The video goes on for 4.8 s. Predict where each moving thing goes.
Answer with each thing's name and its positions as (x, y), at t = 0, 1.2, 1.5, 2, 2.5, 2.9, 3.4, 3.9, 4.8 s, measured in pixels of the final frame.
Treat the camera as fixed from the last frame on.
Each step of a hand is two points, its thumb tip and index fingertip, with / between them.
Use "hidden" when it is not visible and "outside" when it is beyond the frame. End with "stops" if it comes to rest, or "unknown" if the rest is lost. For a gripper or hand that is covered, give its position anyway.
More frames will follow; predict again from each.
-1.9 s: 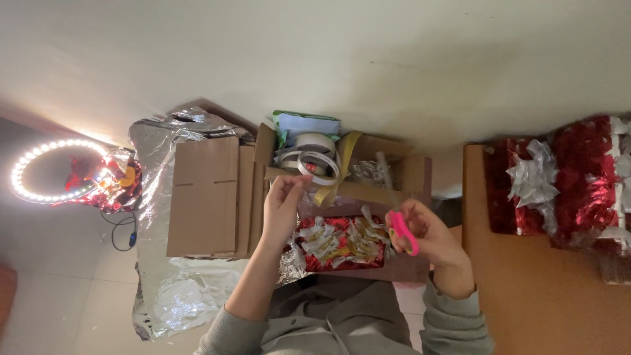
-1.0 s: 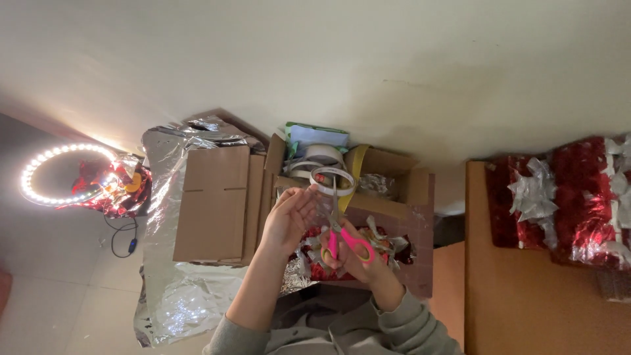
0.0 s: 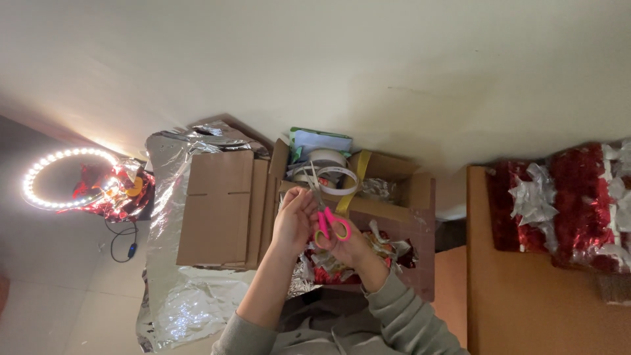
pink-handled scissors: (324, 212) (381, 220) (382, 210) (376, 198) stops
left hand: (301, 189)/(301, 192) (359, 216)/(365, 220) (360, 221)/(364, 225) (356, 240)/(363, 243) (371, 285)/(370, 284) (369, 311)/(370, 308) (354, 294)/(354, 287) (354, 277)/(354, 274) (354, 273)/(353, 272)
right hand: (335, 216)/(325, 222) (391, 201)/(385, 216) (381, 199)/(394, 200) (395, 201)/(399, 204) (381, 279)/(374, 271) (373, 291)/(373, 284) (395, 277)/(395, 272) (372, 281)/(371, 265) (365, 276)/(362, 270)

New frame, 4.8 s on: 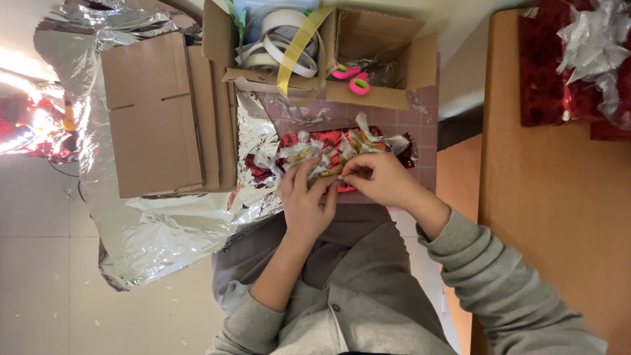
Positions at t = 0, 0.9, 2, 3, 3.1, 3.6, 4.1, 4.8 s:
right hand: (350, 182)/(346, 176) (352, 182)/(348, 179) (343, 184)/(336, 179) (340, 175)/(333, 170) (341, 174)/(334, 169) (342, 174)/(335, 169) (342, 173)/(338, 167) (341, 189)/(341, 186)

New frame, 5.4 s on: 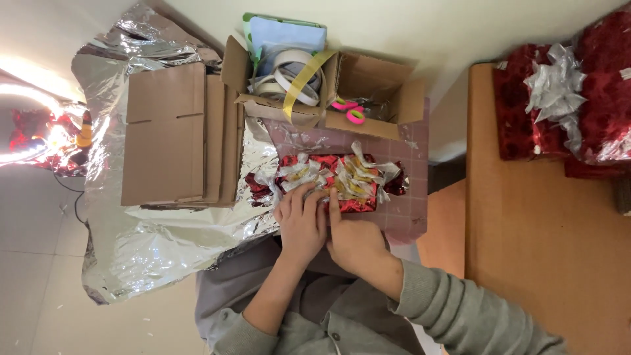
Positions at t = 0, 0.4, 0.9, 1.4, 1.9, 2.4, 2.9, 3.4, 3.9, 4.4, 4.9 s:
left hand: (324, 202)/(325, 194) (324, 204)/(323, 195) (330, 209)/(321, 201) (320, 203)/(322, 201) (323, 202)/(334, 198) (328, 201)/(334, 187) (329, 183)/(326, 182) (325, 188)/(332, 185) (319, 209)/(326, 194) (317, 208)/(323, 192) (323, 201)/(325, 201)
right hand: (331, 241)/(335, 197) (333, 231)/(340, 240) (344, 246)/(355, 202) (342, 242)/(347, 202) (336, 240)/(341, 202) (338, 238)/(346, 197) (340, 235)/(346, 197) (347, 217)/(339, 190) (341, 228)/(347, 181) (342, 233)/(344, 190) (350, 232)/(340, 194)

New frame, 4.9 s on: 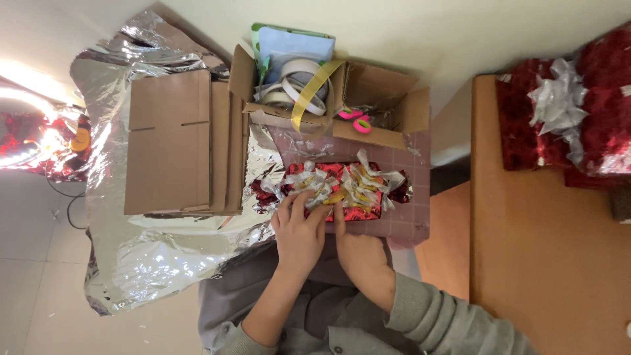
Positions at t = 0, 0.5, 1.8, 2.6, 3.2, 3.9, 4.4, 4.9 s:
long gold ribbon strip: (312, 88) (312, 88) (312, 88) (312, 88) (309, 102) (326, 143) (299, 136) (313, 72)
left hand: (326, 210)/(328, 210) (332, 219)/(327, 210) (311, 217)/(311, 214) (286, 172)/(289, 154) (295, 143)/(281, 120) (280, 165)/(286, 162) (268, 96)/(272, 84) (270, 143)/(267, 133)
right hand: (351, 240)/(342, 202) (357, 221)/(349, 200) (336, 216)/(340, 206) (312, 176)/(309, 164) (295, 148)/(291, 143) (325, 115)/(317, 115) (303, 181)/(303, 171) (339, 147)/(342, 126)

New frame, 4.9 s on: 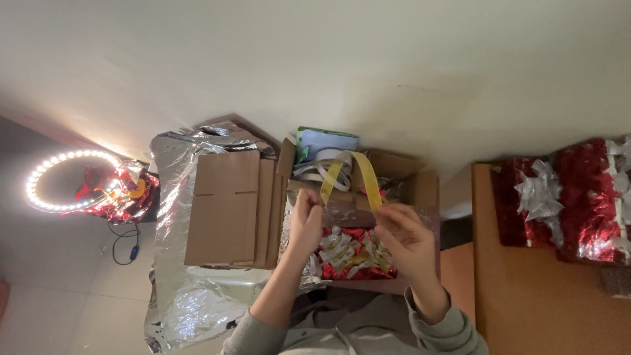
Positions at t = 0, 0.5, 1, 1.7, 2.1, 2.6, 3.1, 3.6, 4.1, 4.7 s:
pink-handled scissors: (384, 192) (384, 192) (384, 192) (377, 195) (394, 191) (388, 225) (380, 244) (369, 274) (354, 274) (352, 249)
long gold ribbon strip: (353, 158) (338, 229) (354, 224) (344, 221) (344, 221) (342, 222) (334, 222) (331, 217) (335, 215) (321, 208)
left hand: (318, 211)/(317, 204) (336, 220)/(339, 206) (343, 238)/(338, 224) (343, 236)/(348, 238) (345, 239)/(345, 241) (333, 240)/(338, 230) (325, 241)/(328, 230) (315, 237)/(326, 223) (316, 244)/(315, 215) (309, 237)/(303, 213)
right hand: (376, 225)/(378, 210) (357, 245)/(351, 238) (360, 233)/(360, 230) (373, 205)/(377, 192) (397, 197)/(396, 190) (413, 239)/(400, 241) (373, 271)/(385, 257) (373, 305)/(364, 292) (369, 298)/(342, 285) (350, 272)/(343, 261)

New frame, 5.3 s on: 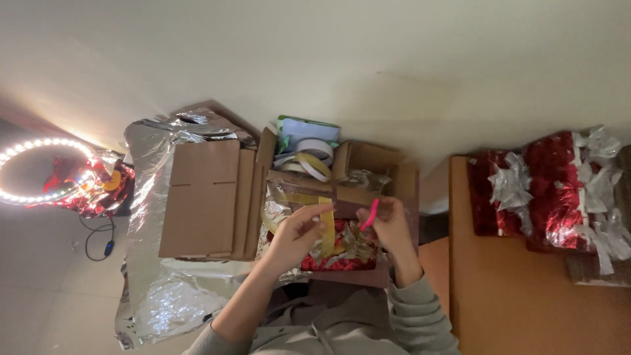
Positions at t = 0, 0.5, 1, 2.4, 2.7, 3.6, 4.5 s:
pink-handled scissors: (370, 214) (357, 206) (373, 193) stops
short gold ribbon piece: (326, 225) (329, 215) (338, 251) (353, 255) (352, 255) (339, 259) hidden
left hand: (320, 226)/(330, 209) (323, 224)/(334, 210) (329, 250)/(340, 239) (341, 261)/(338, 253) (331, 255)/(332, 251) (333, 263)/(327, 256) outside/(400, 319)
right hand: (357, 210)/(379, 202) (367, 209)/(366, 202) (345, 258)/(344, 248) (366, 253)/(366, 252) (352, 260)/(353, 255) (341, 266)/(342, 259) (302, 296)/(304, 288)

